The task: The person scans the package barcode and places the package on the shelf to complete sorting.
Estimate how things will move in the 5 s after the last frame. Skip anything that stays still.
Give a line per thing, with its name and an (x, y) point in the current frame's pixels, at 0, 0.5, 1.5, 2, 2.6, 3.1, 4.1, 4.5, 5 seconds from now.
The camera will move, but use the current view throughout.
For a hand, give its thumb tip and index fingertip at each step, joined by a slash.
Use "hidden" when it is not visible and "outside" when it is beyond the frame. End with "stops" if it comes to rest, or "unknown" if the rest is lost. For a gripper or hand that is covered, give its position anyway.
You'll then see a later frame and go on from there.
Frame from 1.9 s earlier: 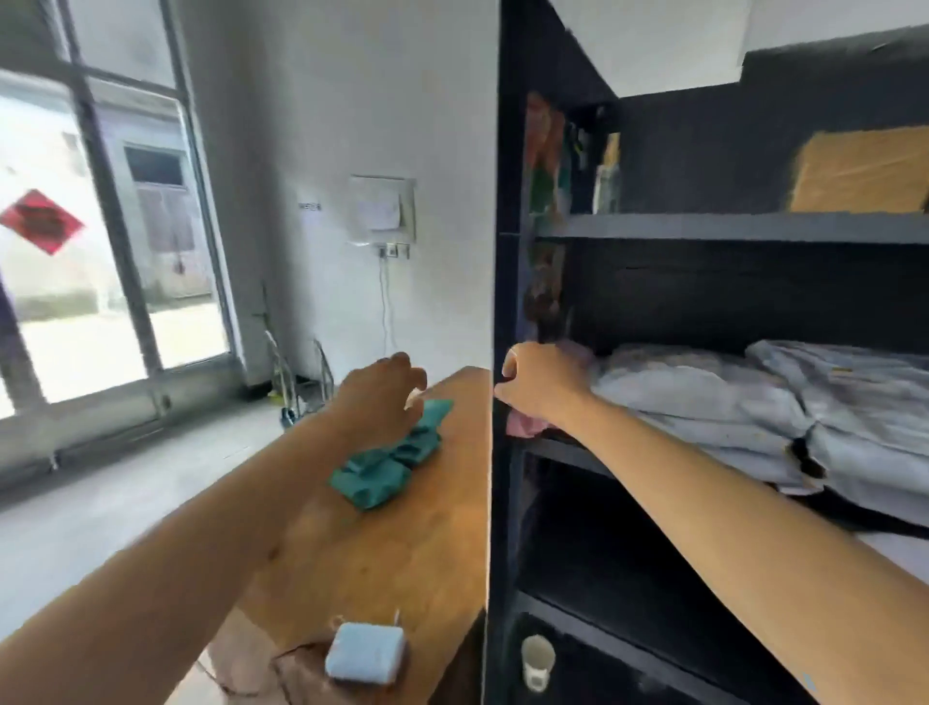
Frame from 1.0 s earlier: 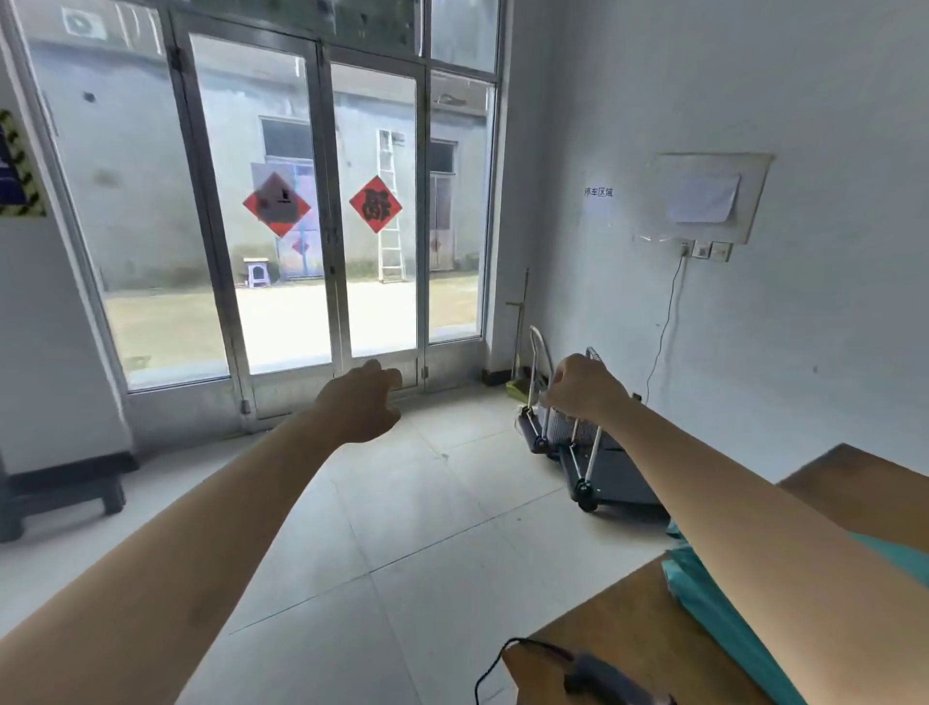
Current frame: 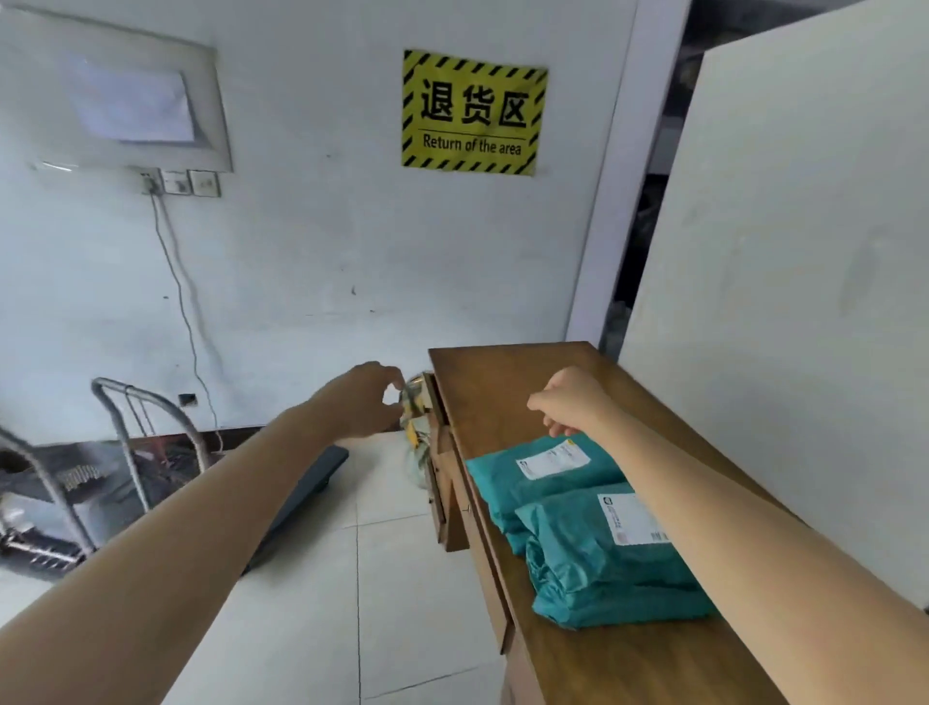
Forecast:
smooth teal mailer bundle: (540, 477) (540, 477) (557, 489) (603, 397) (722, 404) hidden hidden hidden hidden
left hand: (402, 405)/(403, 390) (466, 390)/(473, 386) (560, 461)/(560, 470) (602, 371)/(605, 379) (727, 341)/(750, 366) unknown
right hand: (534, 405)/(537, 411) (534, 408)/(546, 403) (577, 454)/(580, 483) (615, 370)/(629, 403) (748, 366)/(771, 402) unknown

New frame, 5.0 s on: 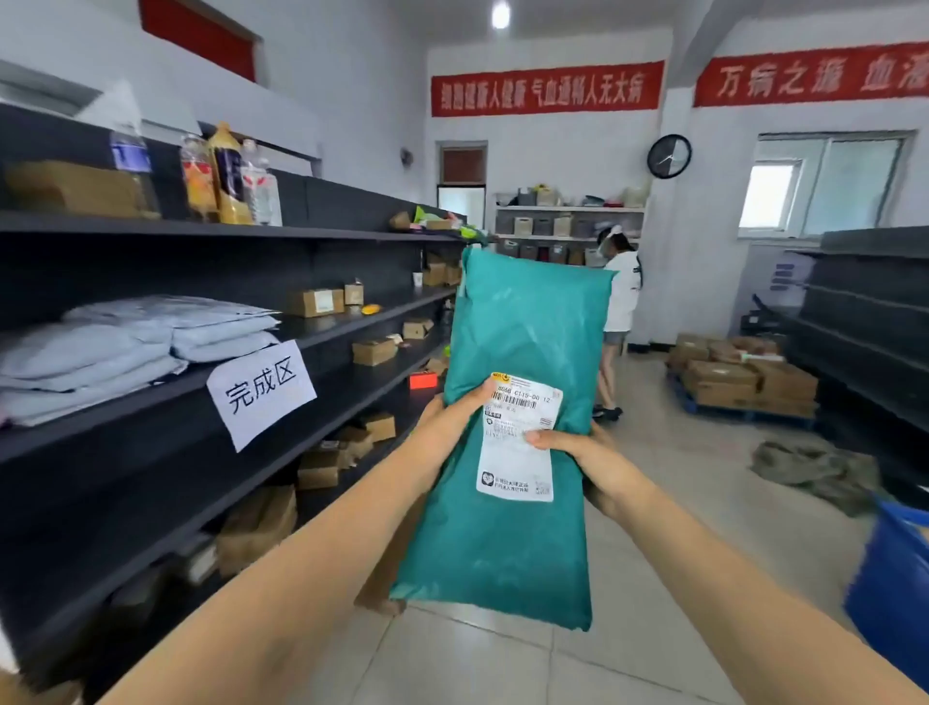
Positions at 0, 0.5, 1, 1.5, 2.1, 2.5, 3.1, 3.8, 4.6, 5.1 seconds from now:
smooth teal mailer bundle: (514, 436) (432, 349) (352, 312) (289, 299) (262, 317) (271, 304) hidden hidden hidden hidden
left hand: (499, 389)/(500, 394) (418, 302)/(423, 317) (330, 282)/(343, 291) (267, 280)/(262, 289) (244, 303)/(211, 304) (229, 285)/(221, 283) outside unknown
right hand: (527, 448)/(527, 412) (442, 327)/(434, 329) (358, 292)/(350, 298) (285, 278)/(278, 286) (254, 302)/(252, 312) (237, 287)/(230, 284) (33, 390)/outside unknown

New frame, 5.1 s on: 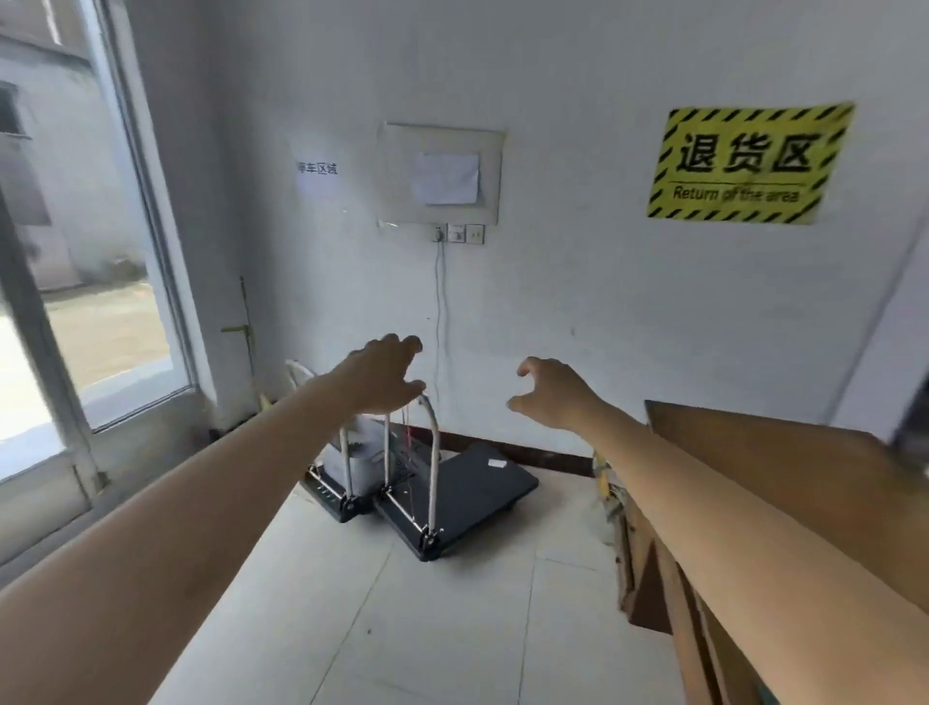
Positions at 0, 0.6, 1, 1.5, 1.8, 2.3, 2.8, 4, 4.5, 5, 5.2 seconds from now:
left hand: (423, 381)/(416, 343) (762, 440)/(770, 425) outside/(927, 587) outside outside outside unknown
right hand: (508, 401)/(518, 370) (870, 504)/(922, 505) outside outside outside outside unknown

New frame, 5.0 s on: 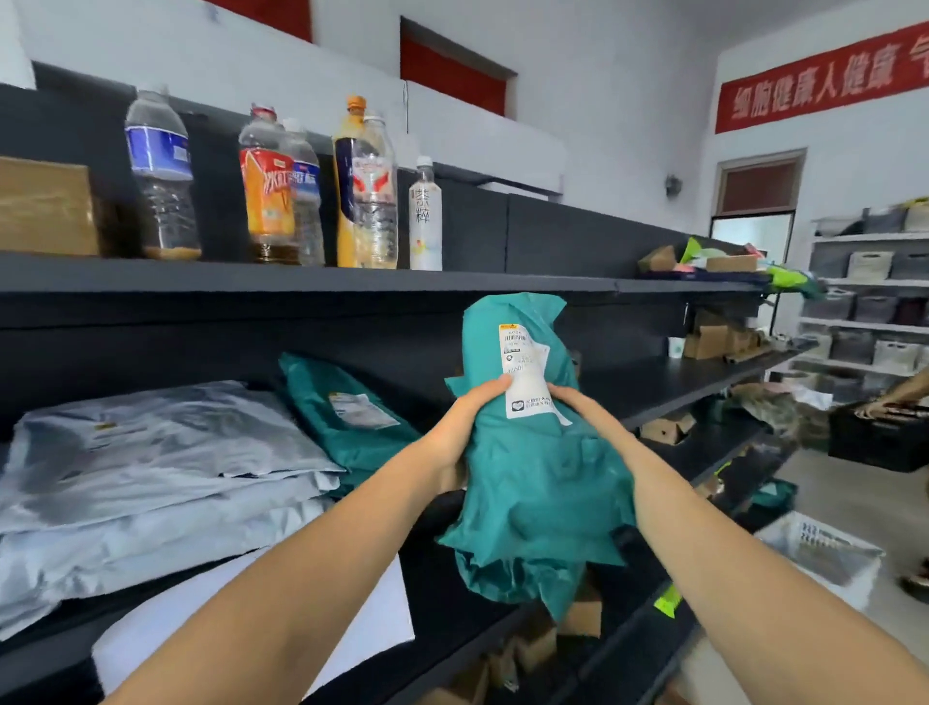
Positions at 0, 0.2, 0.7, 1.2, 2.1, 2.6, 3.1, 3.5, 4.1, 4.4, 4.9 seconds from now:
crumpled teal mailer bundle: (534, 443) (525, 405) (449, 377) (434, 386) (488, 403) hidden hidden hidden hidden hidden hidden
left hand: (515, 379)/(531, 404) (507, 353)/(518, 379) (429, 339)/(435, 361) (392, 343)/(363, 377) outside unknown
right hand: (553, 400)/(546, 388) (531, 367)/(521, 361) (441, 360)/(440, 368) (445, 367)/(446, 371) (265, 622)/(258, 588) unknown

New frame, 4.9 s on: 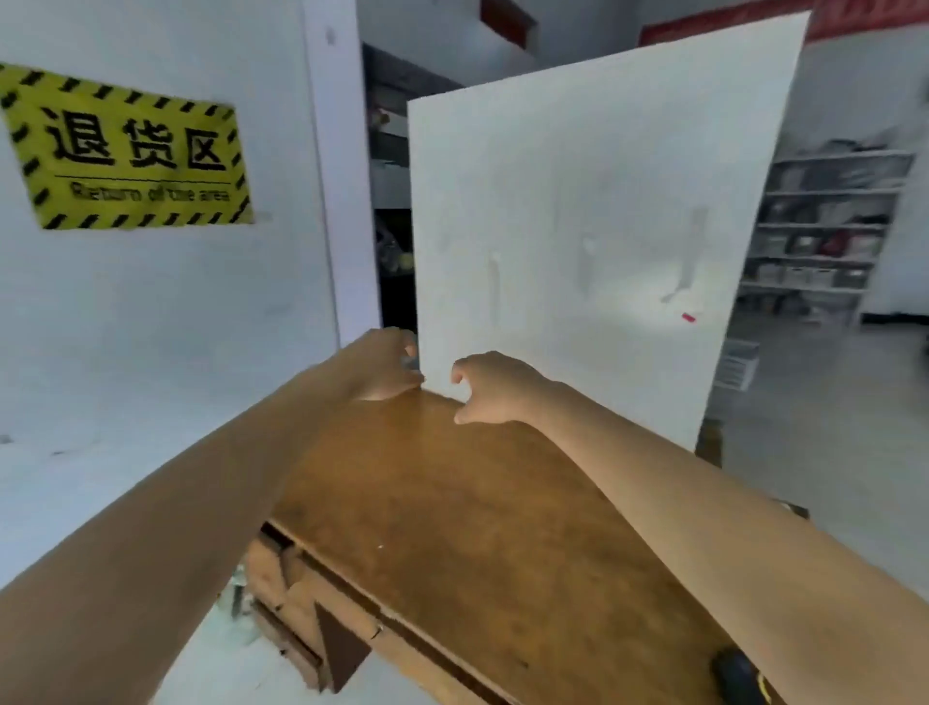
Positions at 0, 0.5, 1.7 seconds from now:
black barcode scanner: (742, 682) (742, 682) (697, 617)
left hand: (423, 377)/(418, 358) (629, 487)/(633, 479) (709, 645)/(687, 637)
right hand: (461, 416)/(457, 388) (739, 559)/(750, 547) (659, 641)/(708, 645)

